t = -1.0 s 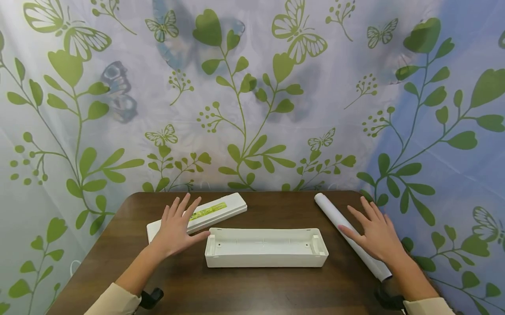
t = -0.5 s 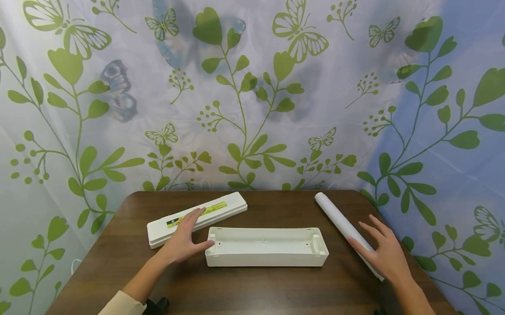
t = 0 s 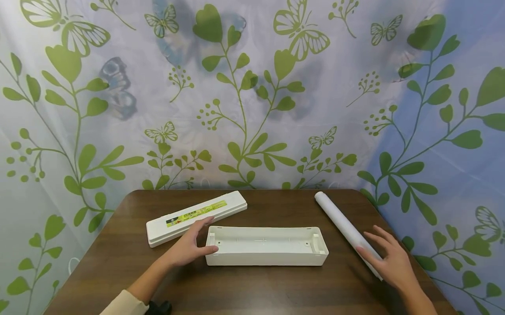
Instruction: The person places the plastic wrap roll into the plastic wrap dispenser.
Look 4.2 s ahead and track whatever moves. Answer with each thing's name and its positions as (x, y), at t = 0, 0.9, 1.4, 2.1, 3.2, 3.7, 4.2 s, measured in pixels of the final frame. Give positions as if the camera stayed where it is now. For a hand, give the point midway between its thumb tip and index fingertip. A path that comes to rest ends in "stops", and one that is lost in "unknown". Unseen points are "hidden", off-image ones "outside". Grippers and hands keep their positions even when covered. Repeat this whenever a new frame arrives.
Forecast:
right hand: (366, 242) (377, 251) (375, 251) (365, 246) (361, 244) (359, 243) (359, 241)

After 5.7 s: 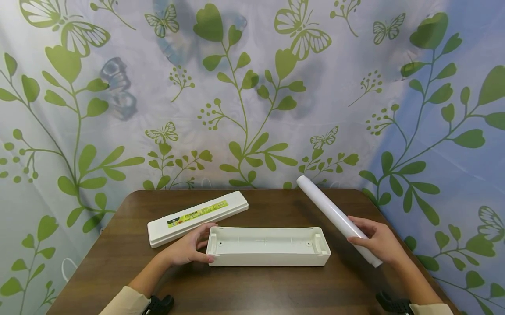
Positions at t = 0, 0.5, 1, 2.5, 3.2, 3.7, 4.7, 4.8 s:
white plastic wrap roll: (339, 219) (329, 218) (318, 216) (288, 216) (278, 221) (275, 229) (271, 236) (271, 236)
right hand: (353, 229) (343, 226) (333, 225) (311, 225) (304, 227) (301, 231) (298, 238) (297, 239)

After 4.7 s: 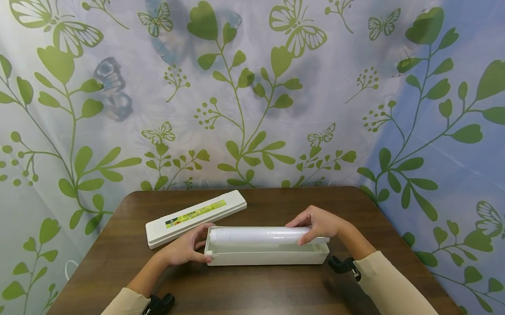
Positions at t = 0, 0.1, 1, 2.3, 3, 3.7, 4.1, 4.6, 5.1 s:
right hand: (296, 237) (295, 237) (291, 240) (291, 240) (291, 243) (292, 243) (294, 239) (298, 234) (312, 227)

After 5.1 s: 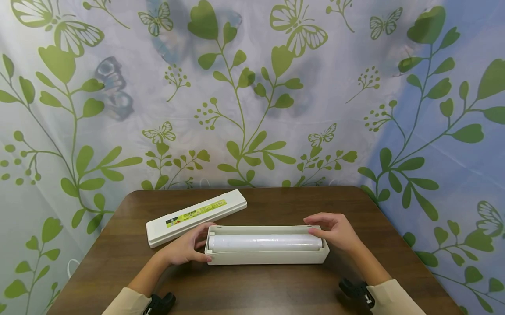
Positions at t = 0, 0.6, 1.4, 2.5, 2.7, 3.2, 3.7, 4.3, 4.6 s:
left hand: (217, 243) (217, 243) (217, 243) (213, 239) (211, 239) (205, 234) (192, 231) (173, 227) (168, 229)
right hand: (312, 227) (322, 230) (325, 237) (323, 239) stops

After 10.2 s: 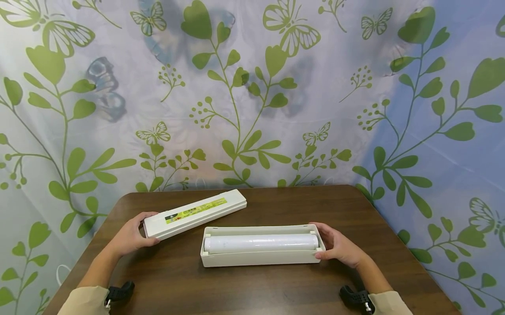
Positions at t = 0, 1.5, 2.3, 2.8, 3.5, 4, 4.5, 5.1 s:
white dispenser lid with yellow-green label: (196, 213) (202, 208) (213, 203) (220, 204) (229, 207) (236, 210) (244, 216) (249, 217)
left hand: (161, 228) (166, 224) (173, 220) (179, 219) (185, 220) (191, 222) (197, 230) (200, 230)
right hand: (316, 241) (316, 240) (317, 238) (318, 234) (314, 224) (312, 219) (313, 217) (310, 211)

